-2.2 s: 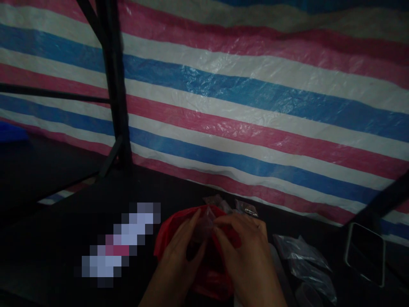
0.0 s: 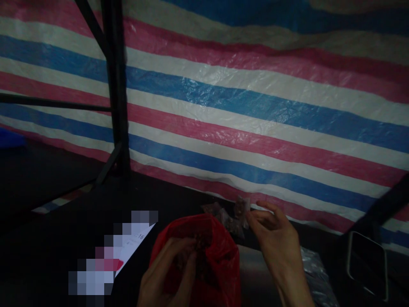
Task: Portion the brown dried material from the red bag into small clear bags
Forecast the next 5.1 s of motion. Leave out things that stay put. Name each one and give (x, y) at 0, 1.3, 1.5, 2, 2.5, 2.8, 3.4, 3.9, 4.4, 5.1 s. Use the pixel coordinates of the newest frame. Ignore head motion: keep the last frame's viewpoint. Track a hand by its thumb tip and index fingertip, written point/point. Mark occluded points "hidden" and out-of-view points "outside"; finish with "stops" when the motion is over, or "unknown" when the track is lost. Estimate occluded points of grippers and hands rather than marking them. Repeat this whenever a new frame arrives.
red plastic bag of dried material: (199, 256) (197, 260) (199, 258) (205, 254) (209, 256) (209, 261) (205, 262) (192, 254) (203, 263) (197, 253)
small clear bag: (242, 209) (185, 242) (178, 231) (204, 235) (193, 238) (189, 236) (189, 238) (207, 240) (247, 224) (288, 251)
left hand: (192, 251)/(196, 246) (177, 226)/(188, 229) (188, 230)/(176, 214) (211, 244)/(206, 221) (201, 237)/(189, 220) (198, 237)/(186, 223) (195, 237)/(187, 225) (205, 250)/(204, 228) (192, 248)/(184, 224) (170, 243)/(166, 229)
right hand: (245, 209)/(251, 204) (210, 257)/(195, 256) (223, 269)/(205, 245) (245, 244)/(224, 232) (250, 244)/(231, 231) (241, 241)/(224, 229) (222, 239)/(210, 232) (216, 239)/(209, 217) (265, 223)/(266, 213) (226, 237)/(220, 225)

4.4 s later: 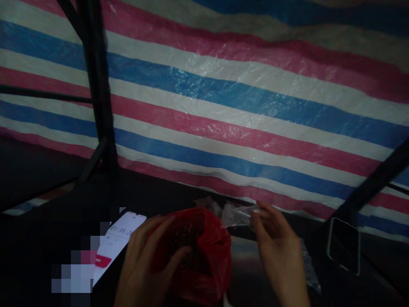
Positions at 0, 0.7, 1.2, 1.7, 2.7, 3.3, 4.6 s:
red plastic bag of dried material: (194, 254) (187, 245) (181, 245) (179, 253) (179, 253) (188, 251) (194, 248)
small clear bag: (238, 215) (276, 239) stops
small clear bag: hidden (226, 217) (223, 216) (186, 219) (179, 225) (170, 228) (197, 230)
left hand: (182, 240)/(175, 218) (160, 237)/(156, 224) (152, 241)/(150, 230) (192, 244)/(194, 240) (180, 236)/(180, 236) (182, 221)/(170, 208) (197, 235)/(195, 212)
right hand: (254, 213)/(255, 204) (218, 229)/(212, 218) (212, 229)/(206, 216) (205, 227)/(199, 217) (198, 232)/(193, 213) (220, 250)/(198, 227) (197, 246)/(195, 219)

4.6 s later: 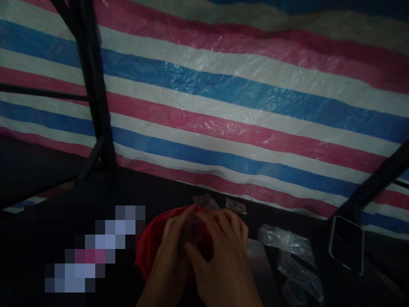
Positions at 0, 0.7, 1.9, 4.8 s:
small clear bag: (192, 229) (199, 225) (208, 220) (253, 223)
small clear bag: (236, 206) (236, 206) (236, 206) (171, 230)
left hand: (192, 234)/(191, 210) (193, 234)/(192, 211) (183, 241)/(184, 216) (166, 217)/(161, 209)
right hand: (191, 245)/(190, 217) (208, 221)/(203, 219) (229, 212)/(225, 211) (191, 241)/(176, 232)

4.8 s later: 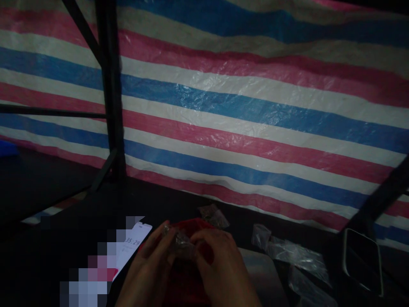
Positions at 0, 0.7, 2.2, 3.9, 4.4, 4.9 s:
red plastic bag of dried material: (187, 264) (205, 254) (187, 255) (179, 261) (176, 259) (180, 261)
small clear bag: (181, 243) (194, 238) (205, 229) (198, 233) (194, 235) hidden
left hand: (177, 229)/(171, 221) (202, 227)/(184, 207) (171, 228)/(158, 215) (155, 243)/(148, 235) (150, 245)/(144, 240) (151, 246)/(145, 241)
right hand: (201, 255)/(186, 245) (238, 240)/(221, 225) (212, 236)/(205, 233) (206, 228)/(207, 228) (204, 230)/(206, 228) unknown

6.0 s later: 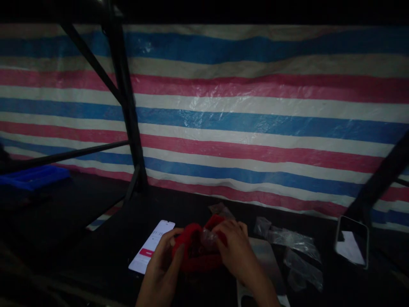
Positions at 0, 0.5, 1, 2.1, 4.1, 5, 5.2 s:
red plastic bag of dried material: (198, 247) (205, 250) (209, 245) (202, 244) (208, 238) (208, 247) (208, 247)
small clear bag: (209, 239) (215, 241) (223, 231) (215, 234) (268, 221) stops
small clear bag: (226, 212) (226, 212) (226, 212) (226, 212) hidden (198, 223) (205, 220)
left hand: (183, 239)/(182, 233) (176, 248)/(186, 237) (195, 213)/(191, 205) unknown
right hand: (221, 235)/(210, 234) (228, 241)/(213, 235) (228, 229)/(220, 221) (226, 234)/(215, 231) unknown

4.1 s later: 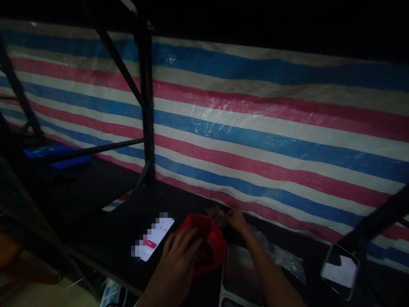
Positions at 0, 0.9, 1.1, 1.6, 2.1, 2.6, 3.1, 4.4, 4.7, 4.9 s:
red plastic bag of dried material: (201, 244) (200, 254) (200, 254) (200, 254) (200, 254) (203, 250) (203, 247) stops
small clear bag: hidden (194, 228) (201, 227) (200, 228) (201, 231) (200, 217) (204, 227) (232, 210) (252, 230) (248, 229)
left hand: (183, 256)/(202, 238) (180, 237)/(185, 237) (194, 232)/(195, 234) (207, 231)/(205, 240) (197, 213)/(206, 228) (206, 218)/(204, 210) (210, 234)/(209, 221) (199, 235)/(199, 218) (191, 228)/(193, 217) (188, 225)/(191, 217)

